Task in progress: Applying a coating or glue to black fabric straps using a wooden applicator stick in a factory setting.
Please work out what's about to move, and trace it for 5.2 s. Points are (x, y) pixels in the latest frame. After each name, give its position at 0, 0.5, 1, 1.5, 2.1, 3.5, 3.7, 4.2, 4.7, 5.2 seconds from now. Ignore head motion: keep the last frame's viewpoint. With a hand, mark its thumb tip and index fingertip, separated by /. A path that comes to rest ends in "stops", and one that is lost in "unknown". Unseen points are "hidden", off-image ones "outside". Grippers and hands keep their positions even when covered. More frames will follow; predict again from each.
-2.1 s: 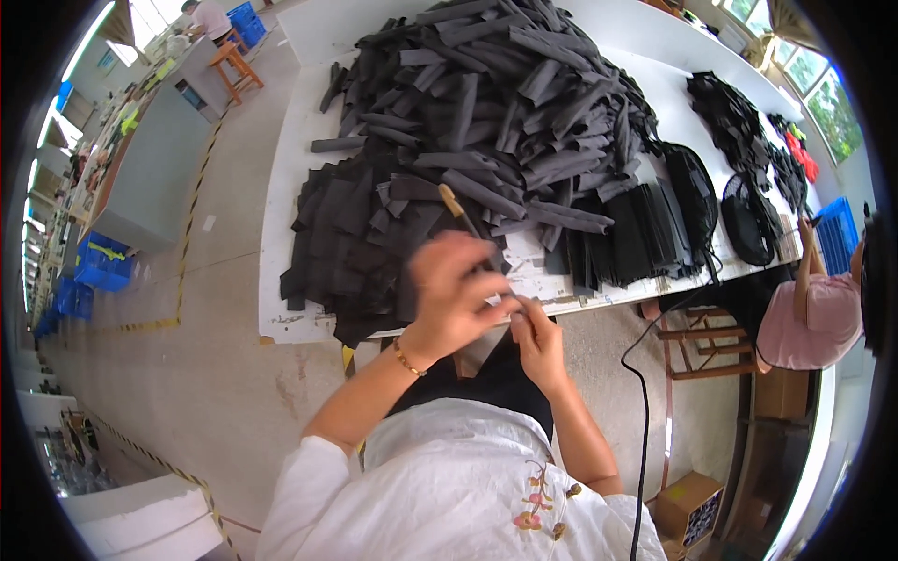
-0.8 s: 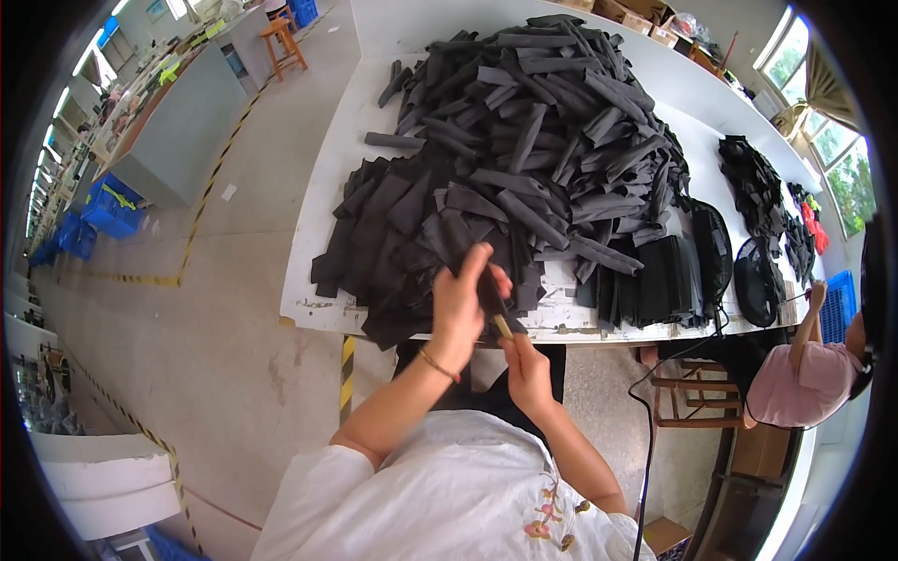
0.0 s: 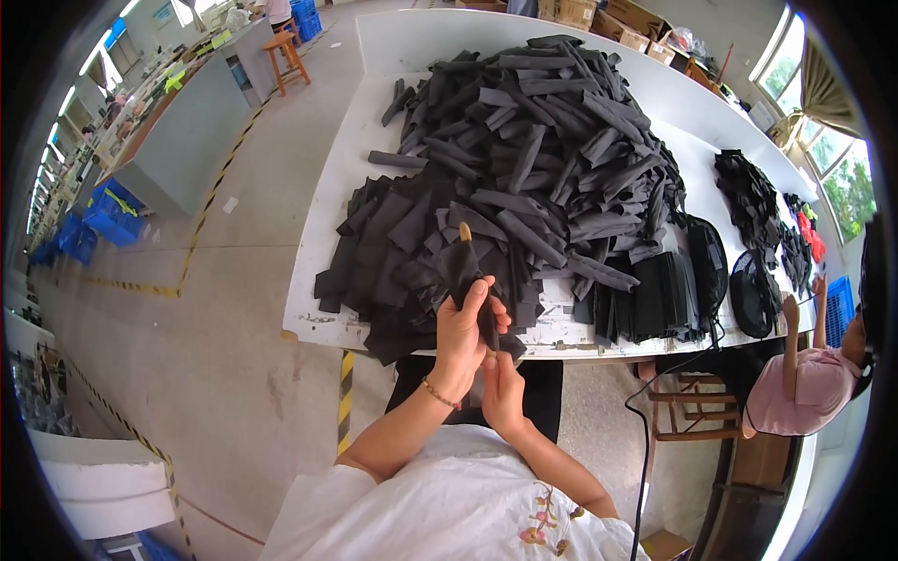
wooden stick: (481, 297) (475, 378) (548, 275) (600, 211) (642, 163) (500, 328) (494, 324) (497, 426) (531, 296) (629, 191)
black fabric strap: (474, 292) (438, 305) (487, 325) (549, 326) hidden hidden hidden hidden hidden hidden
black fabric strap: hidden hidden hidden hidden hidden (502, 340) (492, 329) (455, 315) (528, 364) (544, 325)
left hand: (480, 280)/(491, 281) (421, 235)/(433, 242) (453, 257)/(463, 264) (531, 347)/(529, 370) (463, 326)/(458, 325) (509, 334)/(513, 324) (495, 312)/(510, 324) (397, 227)/(417, 246) (533, 364)/(528, 367) (515, 375)/(508, 400)
right hand: (491, 359)/(488, 357) (506, 434)/(509, 435) (509, 335)/(512, 328) (574, 287)/(571, 296) (635, 217)/(618, 218) (519, 389)/(509, 384) (511, 390)/(502, 394) (535, 464)/(536, 462) (545, 357)/(546, 362) (587, 276)/(588, 295)

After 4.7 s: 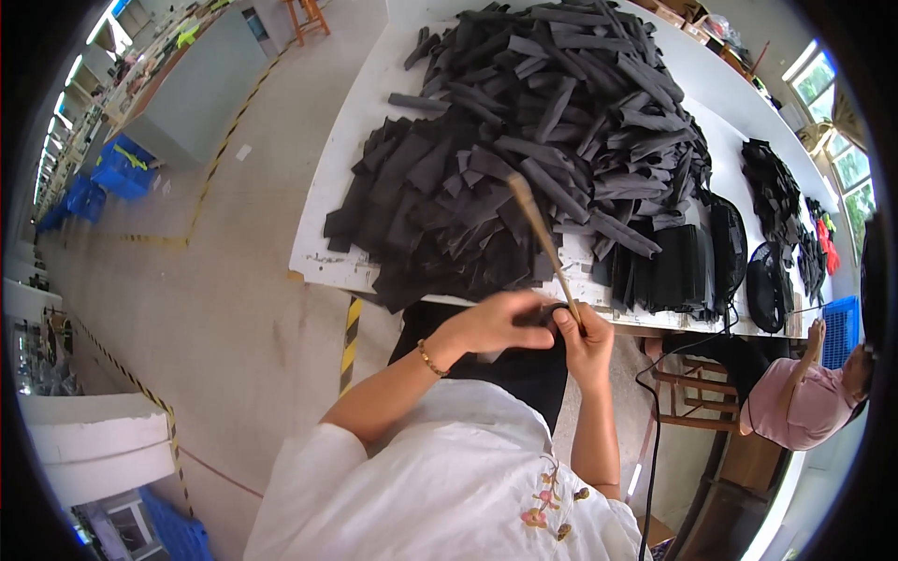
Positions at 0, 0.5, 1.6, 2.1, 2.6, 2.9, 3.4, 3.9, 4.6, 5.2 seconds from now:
wooden stick: (549, 245) (659, 146) (497, 239) (519, 217) (502, 299) (502, 298) (502, 294) (470, 274) (528, 345) (533, 199)
black fabric strap: (542, 317) (562, 275) hidden hidden hidden hidden hidden hidden hidden hidden
black fabric strap: hidden hidden hidden (470, 269) (418, 222) (423, 225) (461, 248) (456, 257) (462, 261) (528, 288)
left hand: (546, 316)/(541, 320) (528, 326)/(519, 352) (471, 298)/(477, 288) (472, 275)/(487, 270) (417, 213)/(424, 204) (420, 225)/(423, 203) (465, 252)/(472, 229) (475, 253)/(483, 260) (408, 181)/(419, 197) (533, 299)/(531, 314)
right hand: (559, 311)/(560, 317) (611, 227)/(610, 247) (522, 288)/(503, 307) (510, 297)/(507, 287) (538, 357)/(531, 350) (537, 356)/(530, 349) (529, 337)/(522, 332) (493, 337)/(486, 341) (542, 397)/(549, 397) (547, 275)/(550, 277)

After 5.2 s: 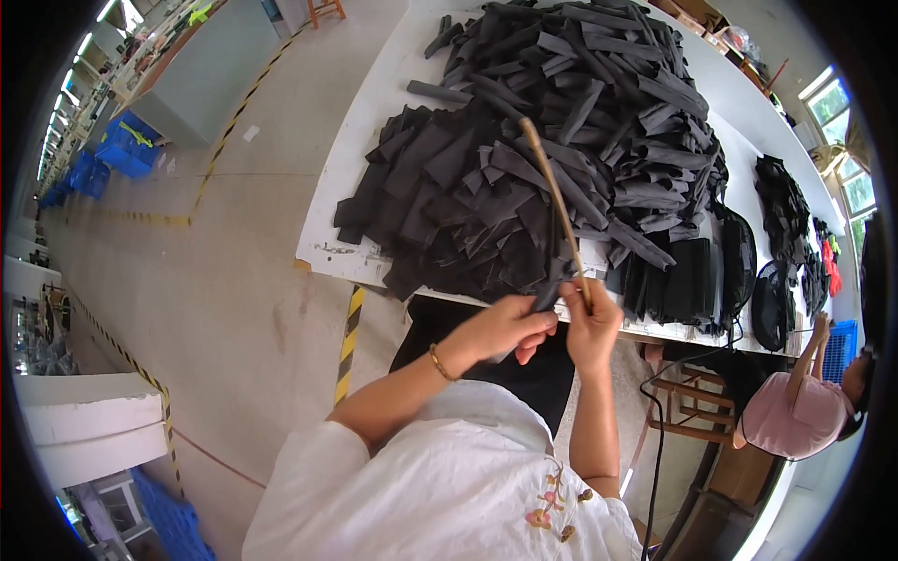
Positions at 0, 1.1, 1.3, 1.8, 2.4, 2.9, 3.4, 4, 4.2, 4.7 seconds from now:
wooden stick: (560, 205) (616, 279) (588, 279) (577, 280) (565, 272) (562, 274) (513, 250) (517, 368) (530, 286) (521, 206)
black fabric strap: hidden hidden (531, 183) (524, 194) (515, 199) (515, 207) (510, 266) (486, 275) (498, 250) (550, 283)
left hand: (552, 306)/(548, 321) (536, 185)/(540, 182) (519, 186)/(519, 178) (541, 188)/(538, 184) (514, 197)/(513, 189) (518, 210)/(520, 204) (524, 247)/(498, 191) (462, 178)/(481, 185) (473, 188)/(490, 191) (561, 288)/(558, 298)
right hand: (568, 283)/(570, 286) (604, 337)/(596, 334) (599, 340)/(595, 335) (594, 343)/(593, 336) (593, 335)/(592, 328) (594, 333)/(592, 326) (535, 316)/(524, 309) (541, 418)/(542, 424) (548, 349)/(558, 342) (571, 264)/(573, 265)

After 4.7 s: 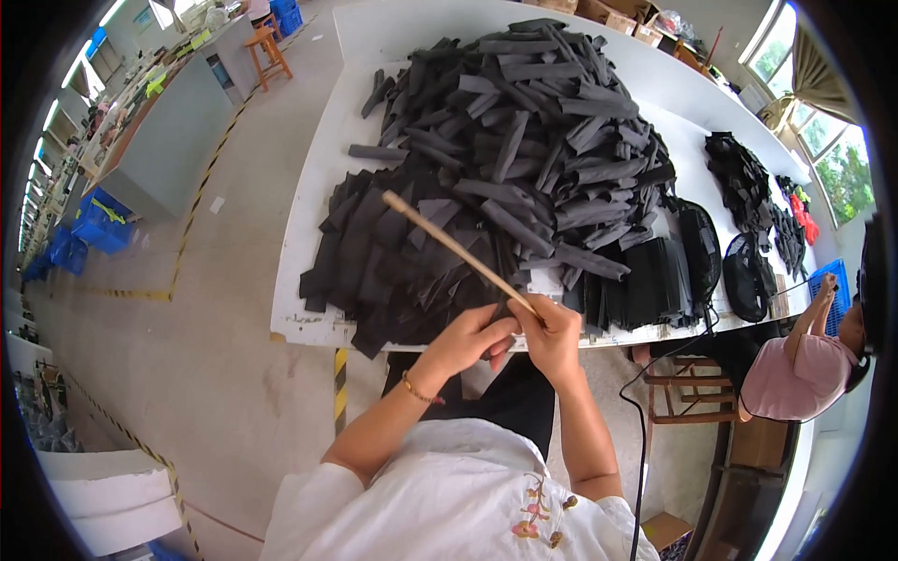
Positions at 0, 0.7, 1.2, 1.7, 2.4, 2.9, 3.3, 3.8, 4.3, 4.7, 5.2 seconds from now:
wooden stick: (462, 254) (488, 171) (442, 179) (565, 43) (563, 191) (543, 309) (573, 326) (604, 343) (585, 352) (547, 311) (454, 241)
black fabric strap: (502, 320) (480, 310) (468, 281) hidden hidden hidden hidden hidden hidden hidden hidden
black fabric strap: hidden hidden hidden hidden hidden hidden (500, 338) (487, 327) (540, 307) (538, 294) (456, 242)
left hand: (512, 322)/(514, 332) (481, 269)/(481, 252) (405, 243)/(425, 257) (350, 294)/(365, 307) (358, 290)/(371, 297) (469, 355)/(475, 348) (491, 342)/(493, 338) (493, 315)/(496, 306) (530, 304)/(537, 297) (530, 307)/(534, 301) (460, 232)/(468, 230)
right hand: (519, 299)/(521, 299) (498, 262)/(499, 274) (478, 249)/(485, 256) (571, 73)/(565, 81) (546, 256)/(548, 256) (533, 362)/(537, 364) (570, 377)/(572, 377) (598, 392)/(593, 390) (622, 404)/(628, 390) (569, 337)/(567, 315) (487, 302)/(487, 288)

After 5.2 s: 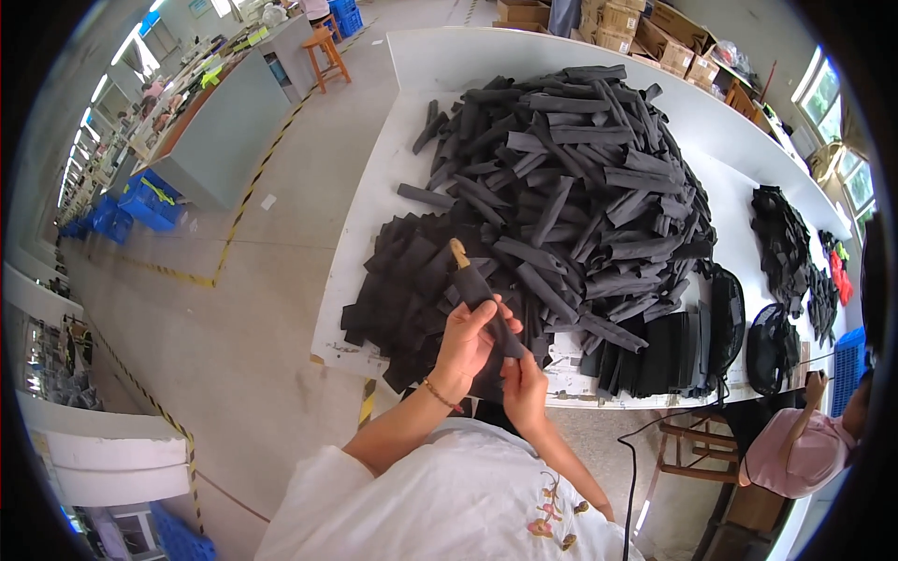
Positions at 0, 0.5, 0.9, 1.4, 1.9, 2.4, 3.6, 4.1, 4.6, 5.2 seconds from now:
wooden stick: (485, 300) (482, 361) (580, 338) (596, 248) (675, 158) (573, 372) (504, 318) (517, 416) (556, 262) (719, 255)
black fabric strap: (485, 306) (458, 294) (507, 333) (548, 332) hidden hidden hidden hidden hidden hidden
black fabric strap: hidden hidden hidden hidden hidden (538, 322) (499, 320) (480, 342) (519, 339) (599, 335)
left hand: (488, 303)/(497, 300) (447, 235)/(455, 245) (475, 261)/(478, 276) (540, 351)/(538, 369) (515, 347)/(517, 344) (536, 325)/(539, 321) (502, 312)/(513, 317) (439, 245)/(454, 266) (505, 311)/(512, 293) (490, 357)/(491, 365)
right hand: (508, 360)/(509, 347) (504, 413)/(509, 408) (523, 365)/(529, 360) (573, 304)/(574, 316) (672, 210)/(650, 216) (597, 418)/(600, 411) (520, 377)/(518, 376) (540, 455)/(543, 454) (534, 333)/(531, 332) (655, 302)/(661, 293)

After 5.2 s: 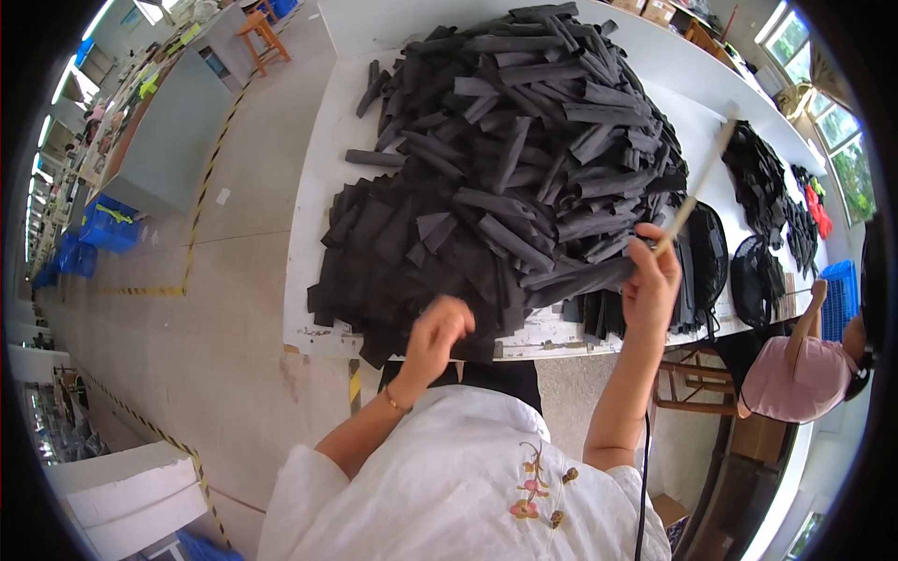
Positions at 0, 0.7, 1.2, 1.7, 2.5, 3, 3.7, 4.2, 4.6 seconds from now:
wooden stick: (697, 188) (581, 196) (676, 160) (613, 213) (549, 278) (543, 297) (457, 272) (481, 336) (504, 304)
black fabric strap: (578, 282) (517, 293) (580, 245) hidden hidden hidden hidden hidden hidden
black fabric strap: hidden hidden hidden hidden (470, 252) (478, 256) (462, 287) (447, 285) (424, 287)
left hand: (465, 320)/(467, 328) (504, 290)/(514, 302) (491, 317)/(495, 325) (498, 243)/(498, 236) (474, 246)/(467, 233) (475, 258)/(482, 251) (463, 265)/(461, 247) (420, 226)/(433, 246) (391, 218)/(411, 231)
right hand: (634, 241)/(639, 231) (542, 274)/(541, 279) (639, 210)/(633, 222) (596, 271)/(587, 271) (555, 332)/(552, 329) (593, 344)/(593, 331) (496, 327)/(493, 315) (516, 394)/(516, 393) (528, 358)/(526, 358)

